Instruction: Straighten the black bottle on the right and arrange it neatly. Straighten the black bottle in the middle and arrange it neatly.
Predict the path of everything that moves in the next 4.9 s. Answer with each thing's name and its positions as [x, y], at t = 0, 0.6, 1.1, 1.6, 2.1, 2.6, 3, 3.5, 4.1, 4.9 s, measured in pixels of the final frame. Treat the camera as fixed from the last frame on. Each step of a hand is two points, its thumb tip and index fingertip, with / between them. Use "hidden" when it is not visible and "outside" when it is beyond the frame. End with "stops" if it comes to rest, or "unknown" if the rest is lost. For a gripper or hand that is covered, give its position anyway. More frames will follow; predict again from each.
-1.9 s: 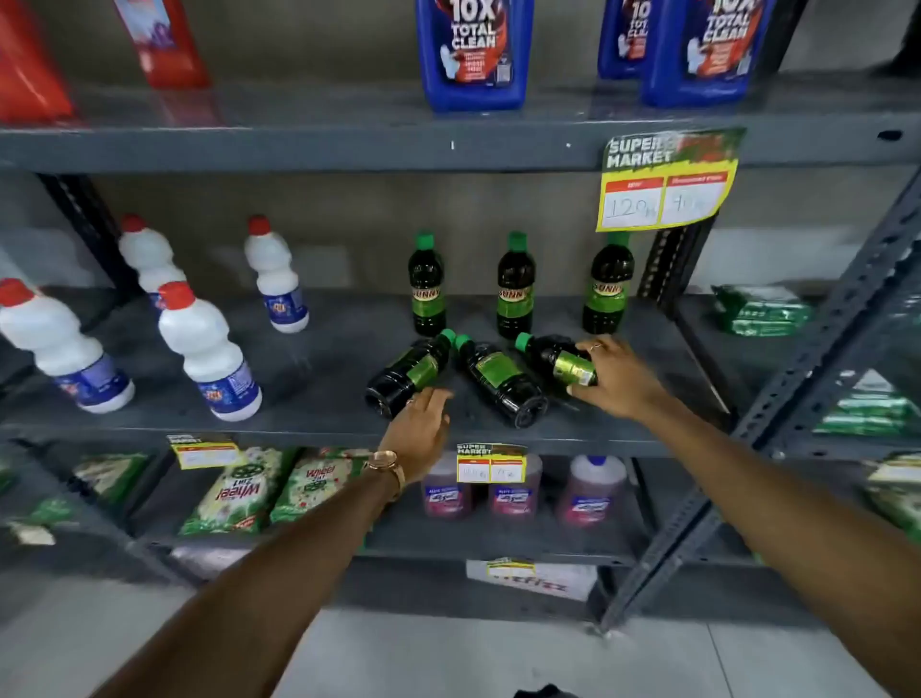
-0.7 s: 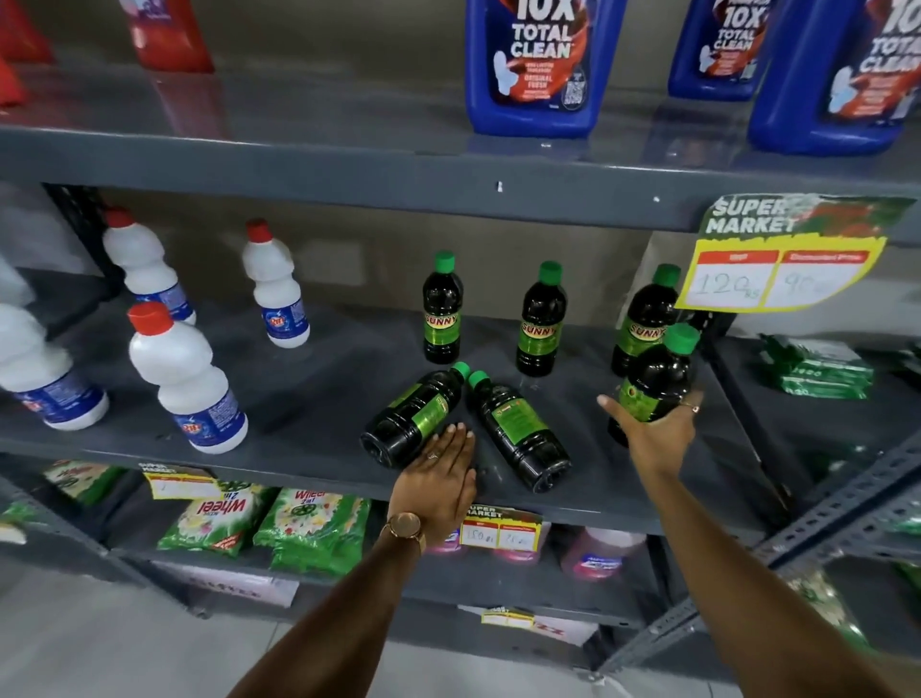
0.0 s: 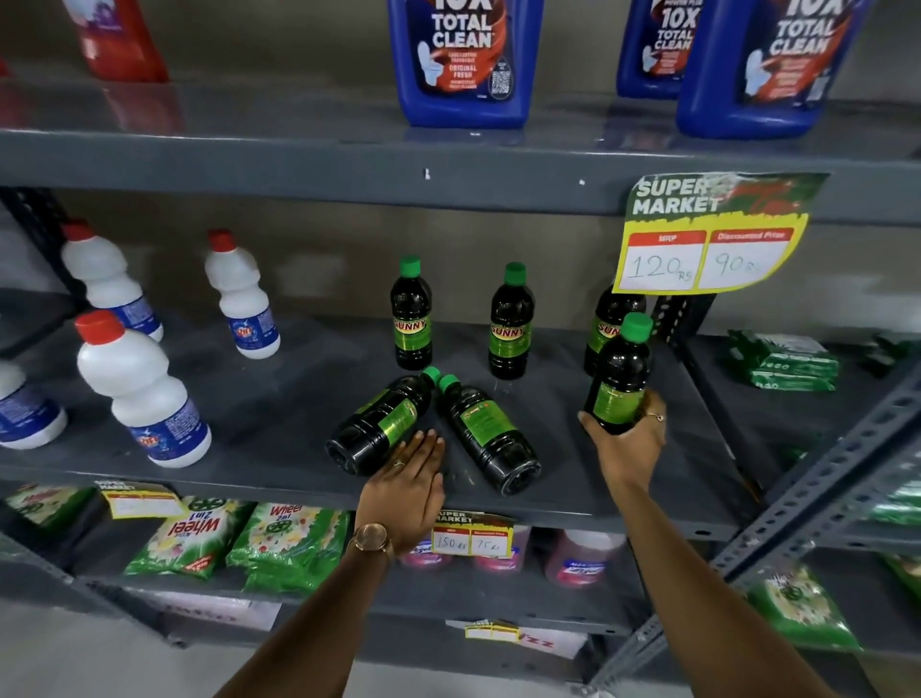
black bottle with green cap and label: [620, 380] [624, 378] [634, 402] [666, 456] [666, 454] stops
black bottle with green cap and label: [488, 435] [488, 435] [488, 435] [488, 435] [488, 435] [479, 426] [515, 395] [527, 381] [520, 376] [519, 375]
left hand: [437, 479]/[435, 447] [438, 479]/[436, 449] [438, 480]/[434, 451] [437, 476]/[433, 448] [443, 488]/[445, 452] [313, 432]/[323, 401] [327, 432]/[326, 399] stops
right hand: [582, 416]/[634, 393] [572, 412]/[643, 396] [588, 439]/[631, 424] [610, 489]/[682, 466] [605, 491]/[713, 472] [452, 453]/[500, 419] [480, 410]/[523, 404] [494, 416]/[541, 377] [480, 412]/[531, 390] [476, 414]/[524, 391]

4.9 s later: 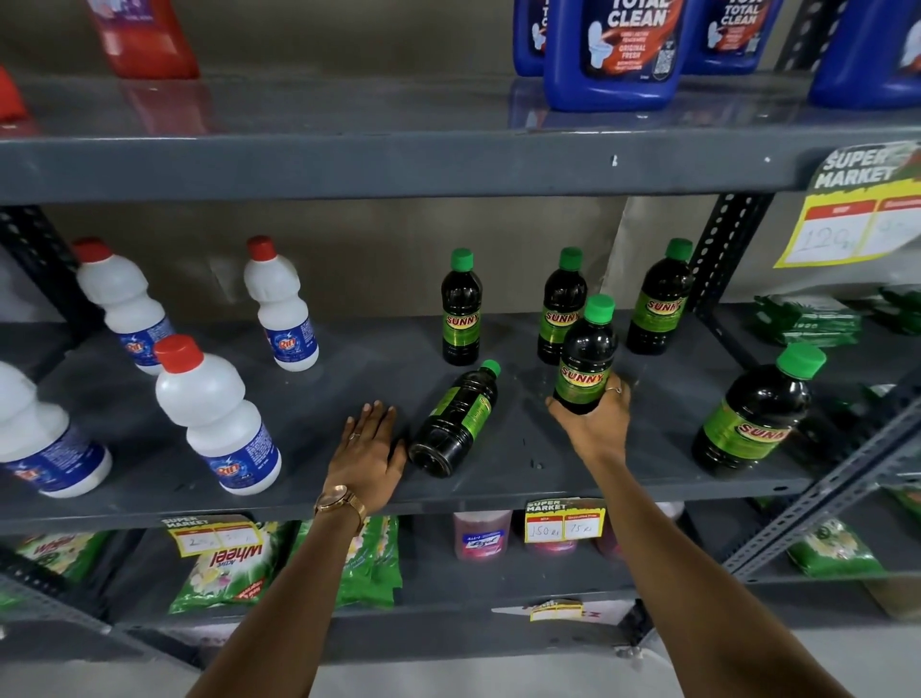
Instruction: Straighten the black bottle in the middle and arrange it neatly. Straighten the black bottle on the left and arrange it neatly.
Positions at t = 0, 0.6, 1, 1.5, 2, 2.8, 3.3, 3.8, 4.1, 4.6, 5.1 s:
black bottle with green cap and label: [586, 358] [613, 411] [616, 419] stops
black bottle with green cap and label: [456, 419] [456, 419] [456, 419] [456, 419] [456, 419] [478, 364] [478, 360] [477, 361] [476, 369] [468, 426] [465, 427]
left hand: [399, 437]/[388, 401] [399, 440]/[390, 405] [399, 440]/[392, 406] [398, 441]/[393, 406] [394, 440]/[393, 410] [388, 433]/[377, 398] [388, 433]/[377, 396] [387, 434]/[376, 397] [387, 434]/[376, 399] [388, 435]/[381, 401] [485, 495]/[444, 434]
right hand: [548, 402]/[589, 374] [573, 461]/[617, 428] [577, 468]/[621, 437] [576, 473]/[623, 440] [460, 471]/[490, 457] [440, 386]/[491, 368] [434, 397]/[486, 372] [427, 402]/[489, 373] [442, 421]/[482, 389] [431, 488]/[472, 442] [581, 494]/[647, 435]

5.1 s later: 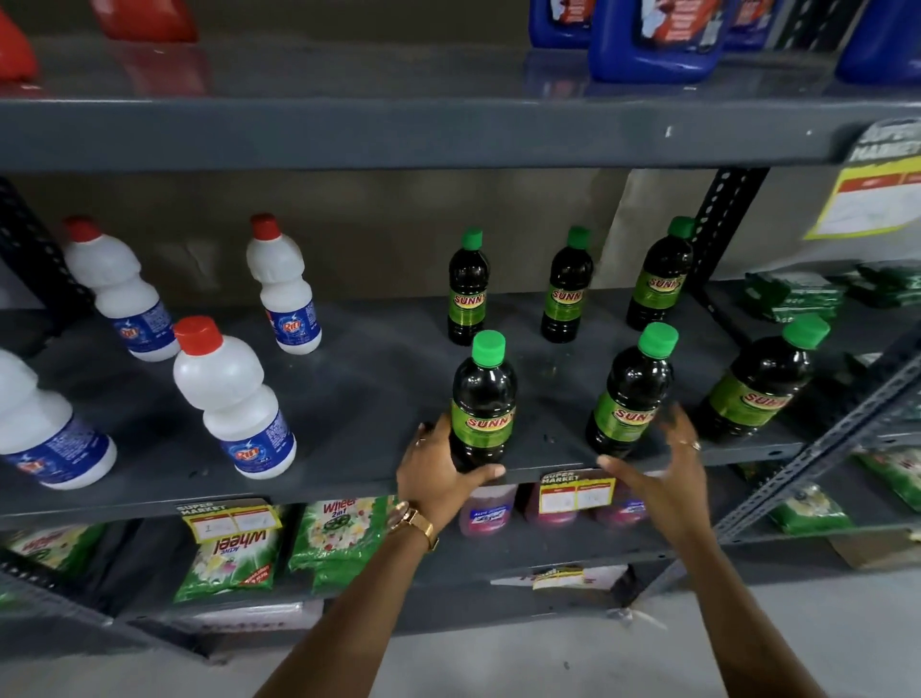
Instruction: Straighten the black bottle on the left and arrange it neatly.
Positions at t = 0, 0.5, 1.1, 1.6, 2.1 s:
black bottle with green cap and label: [760, 381] [760, 381] [760, 381] [740, 383] [741, 383]
left hand: [505, 469]/[460, 412] [508, 473]/[466, 425] [610, 520]/[542, 457] [635, 462]/[602, 416] [639, 463]/[601, 423]
right hand: [597, 465]/[656, 407] [593, 461]/[617, 417] [746, 453]/[783, 429] [715, 449]/[738, 414] [717, 452]/[738, 417]

